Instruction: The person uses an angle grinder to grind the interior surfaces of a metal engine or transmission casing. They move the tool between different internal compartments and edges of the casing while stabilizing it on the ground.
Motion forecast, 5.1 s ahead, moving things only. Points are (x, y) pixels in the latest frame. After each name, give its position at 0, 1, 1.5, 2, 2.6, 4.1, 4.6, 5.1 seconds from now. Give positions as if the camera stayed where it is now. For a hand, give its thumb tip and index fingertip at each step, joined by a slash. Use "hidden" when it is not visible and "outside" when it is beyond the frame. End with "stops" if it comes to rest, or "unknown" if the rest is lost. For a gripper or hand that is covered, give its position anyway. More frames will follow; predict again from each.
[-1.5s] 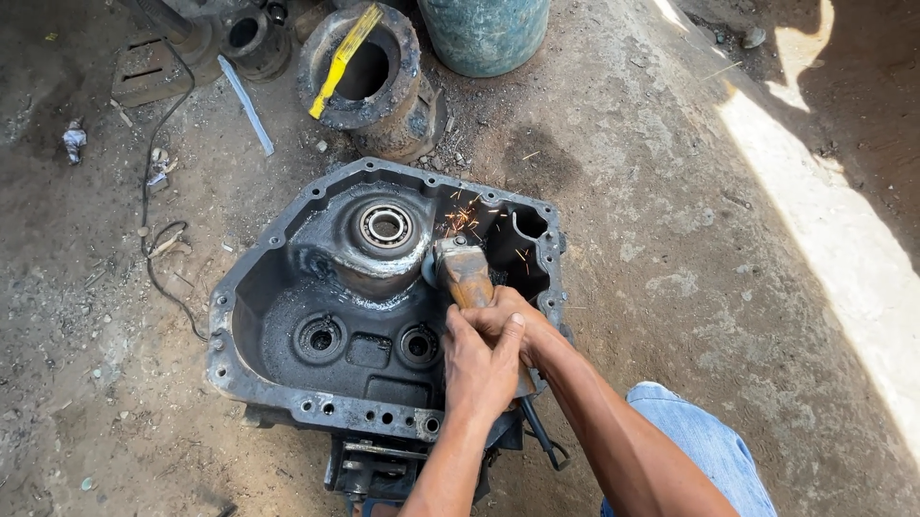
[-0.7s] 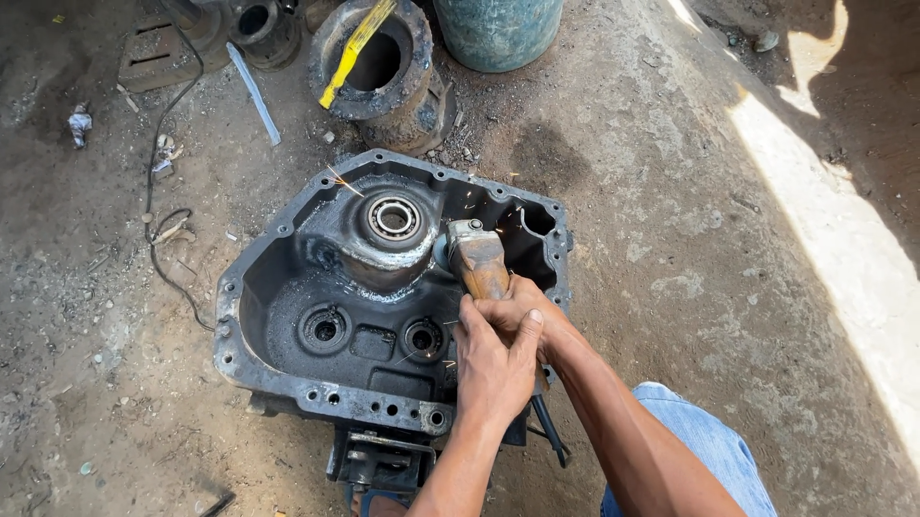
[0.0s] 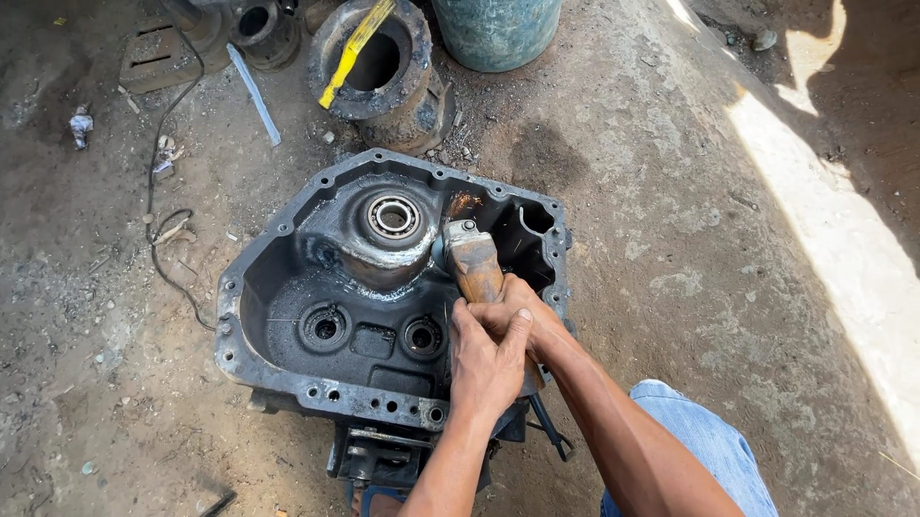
orange angle grinder: (483, 284) (485, 279) (483, 276) (484, 278) (484, 275) (484, 279) (481, 290) (469, 304)
left hand: (525, 309)/(464, 301) (529, 313)/(466, 301) (526, 310)/(465, 298) (527, 309)/(467, 297) (527, 307)/(467, 294) (525, 308)/(463, 294) (535, 324)/(460, 311) (533, 340)/(455, 326)

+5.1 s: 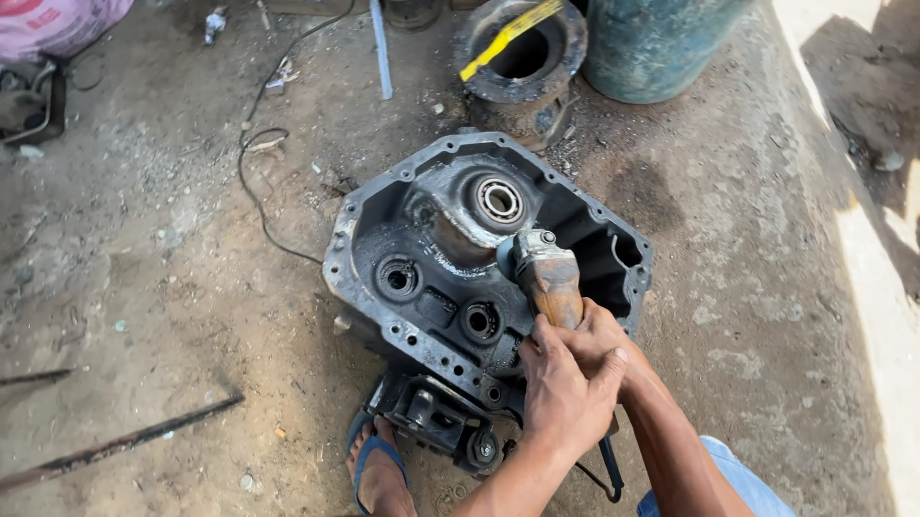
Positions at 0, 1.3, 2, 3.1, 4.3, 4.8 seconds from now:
orange angle grinder: (559, 302) (574, 338) (504, 253) (497, 256) (494, 246) (488, 243)
left hand: (619, 354)/(537, 317) (602, 398)/(546, 384) (526, 262)/(463, 279) (477, 246)/(432, 269) (450, 302)/(428, 305) (439, 284)/(401, 305)
right hand: (542, 327)/(561, 326) (565, 360)/(581, 360) (469, 265)/(489, 280) (471, 253)/(479, 274) (466, 227)/(479, 273) (460, 227)/(476, 274)

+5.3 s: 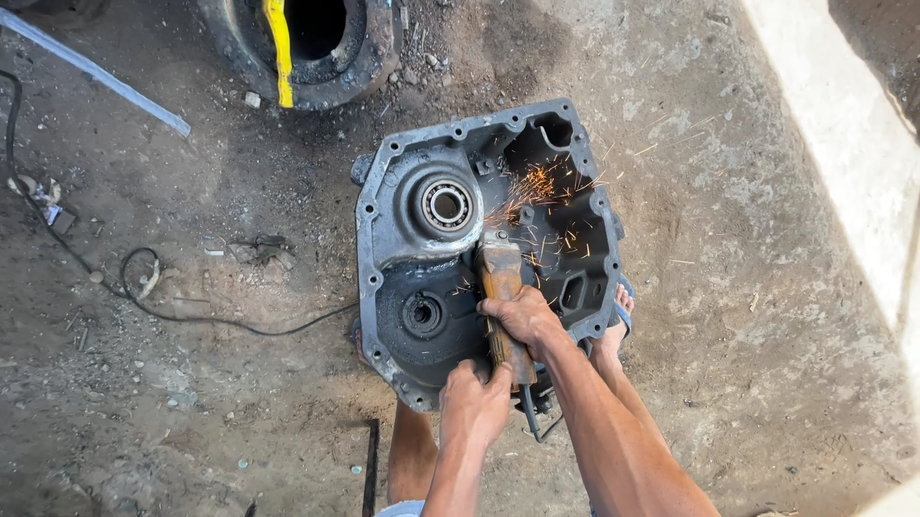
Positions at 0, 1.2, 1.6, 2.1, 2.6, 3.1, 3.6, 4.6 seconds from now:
orange angle grinder: (503, 290) (508, 284) (506, 282) (511, 279) (516, 278) (517, 275) (519, 271) (536, 266)
left hand: (504, 363)/(489, 380) (546, 316)/(494, 320) (547, 316)/(506, 332) (548, 314)/(506, 330) (552, 309)/(521, 330) (556, 303)/(524, 323) (554, 303)/(525, 321) (574, 292)/(541, 303)
right hand: (481, 307)/(503, 304) (490, 309)/(510, 308) (492, 311)/(510, 309) (494, 306)/(513, 305) (495, 304)/(523, 295) (497, 300)/(524, 291) (499, 298)/(522, 293) (516, 290)/(546, 273)

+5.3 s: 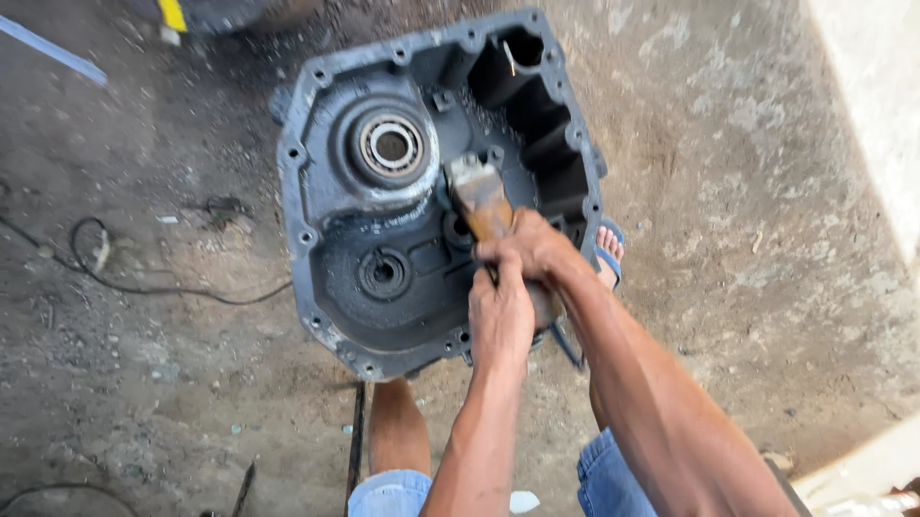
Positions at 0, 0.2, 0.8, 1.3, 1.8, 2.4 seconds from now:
orange angle grinder: (493, 223) (470, 246) (455, 248) (470, 239) (472, 239) (474, 250)
left hand: (512, 245)/(494, 265) (510, 263)/(446, 273) (493, 268)/(430, 261) (495, 262)/(437, 257) (501, 262)/(441, 258) (513, 276)/(444, 266)
right hand: (472, 256)/(499, 253) (449, 273)/(479, 277) (423, 279)/(451, 280) (496, 281)/(511, 283) (514, 292)/(523, 294) (444, 303)/(457, 302)

